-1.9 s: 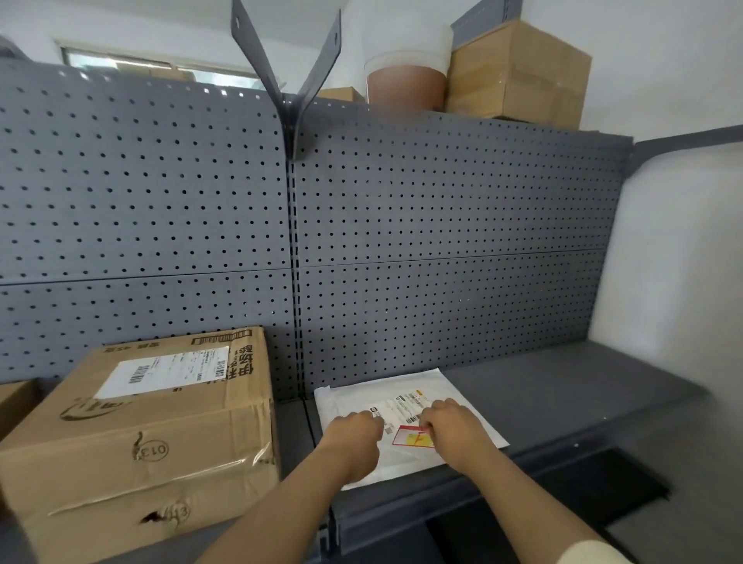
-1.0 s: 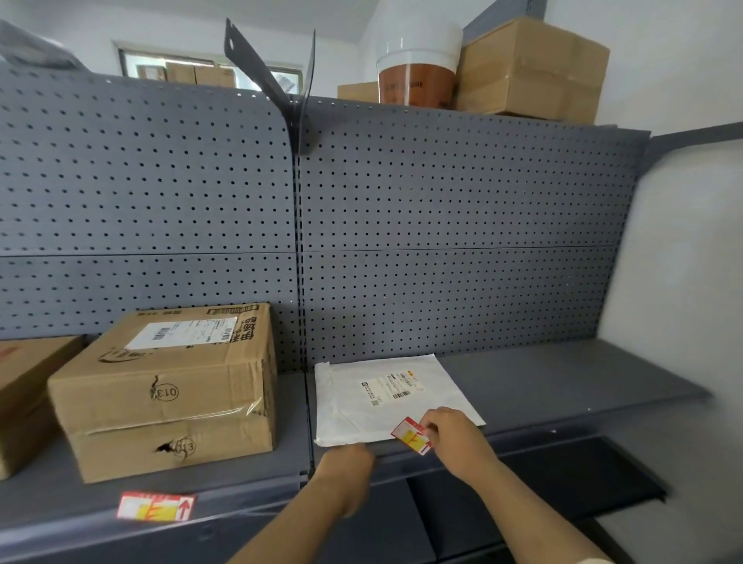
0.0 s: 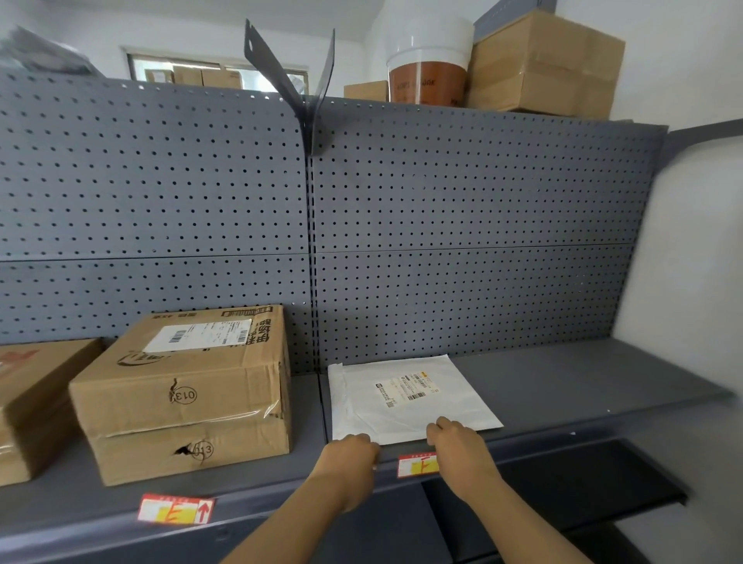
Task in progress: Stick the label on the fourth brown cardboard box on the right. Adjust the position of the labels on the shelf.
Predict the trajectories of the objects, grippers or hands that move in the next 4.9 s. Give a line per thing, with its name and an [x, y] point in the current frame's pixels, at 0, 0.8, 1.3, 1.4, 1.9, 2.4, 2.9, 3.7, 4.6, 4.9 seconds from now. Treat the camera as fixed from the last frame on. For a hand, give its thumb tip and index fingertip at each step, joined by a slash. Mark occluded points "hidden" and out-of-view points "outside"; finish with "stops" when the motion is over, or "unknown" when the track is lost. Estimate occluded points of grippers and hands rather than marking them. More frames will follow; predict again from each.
red and yellow label E: [175, 509] [175, 509] [175, 509] [175, 509] [175, 509] [166, 515] [180, 519] [188, 518] [230, 508] [230, 508]
left hand: [363, 462]/[372, 452] [396, 469]/[413, 449] [378, 475]/[393, 452] [361, 478]/[375, 448] [160, 506]/[186, 471] [115, 526]/[149, 487] [120, 546]/[156, 505] [109, 545]/[138, 508] outside outside
right hand: [440, 453]/[430, 433] [449, 465]/[434, 443] [448, 469]/[427, 440] [427, 465]/[407, 436] [259, 486]/[238, 467] [219, 520]/[202, 494] [217, 524]/[204, 493] [224, 527]/[212, 503] outside outside

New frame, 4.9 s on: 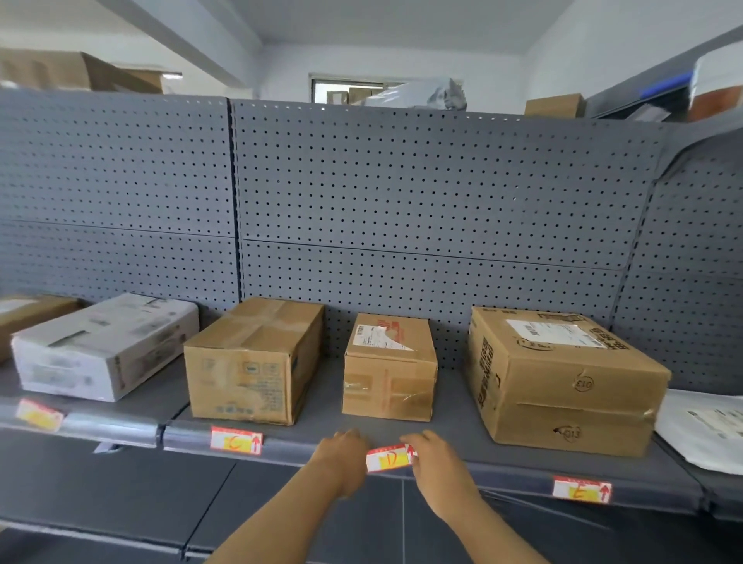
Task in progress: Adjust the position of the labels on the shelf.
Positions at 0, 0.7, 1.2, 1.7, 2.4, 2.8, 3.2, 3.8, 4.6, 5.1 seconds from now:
red and yellow label D: [390, 458] [387, 465] [385, 468] [411, 470] [411, 470] [411, 470] [411, 470] [411, 470] hidden hidden
red and yellow label C: [236, 441] [236, 441] [236, 441] [236, 441] [228, 444] [225, 446] [225, 446] [216, 445] [203, 444] [203, 444]
left hand: [353, 461]/[363, 443] [350, 458]/[360, 443] [348, 456]/[358, 449] [286, 461]/[303, 439] [185, 440]/[213, 423] [183, 454]/[221, 421] [196, 464]/[235, 427] [143, 452]/[175, 418] outside/[34, 392] outside/[39, 405]
right hand: [417, 452]/[399, 431] [413, 460]/[402, 449] [415, 472]/[398, 449] [358, 464]/[342, 445] [247, 450]/[240, 428] [255, 453]/[246, 433] [248, 455]/[238, 430] [200, 487]/[191, 458] [61, 409]/[59, 400] [39, 407]/[52, 398]

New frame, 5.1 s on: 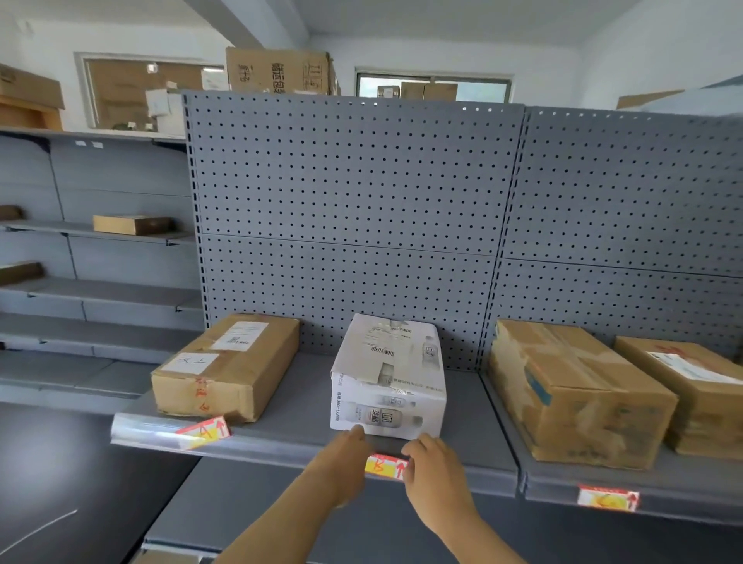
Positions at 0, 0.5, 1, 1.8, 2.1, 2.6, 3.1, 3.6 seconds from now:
left hand: [351, 460]/[370, 448] [348, 473]/[369, 448] [334, 480]/[357, 448] [168, 449]/[192, 419] [160, 452]/[195, 419] [165, 442]/[197, 413] [155, 438]/[179, 423] [160, 436]/[183, 423]
right hand: [405, 455]/[401, 443] [395, 481]/[387, 463] [400, 478]/[390, 461] [246, 431]/[234, 413] [223, 426]/[212, 415] [222, 425]/[216, 410] [221, 437]/[214, 421] [217, 444]/[214, 425]

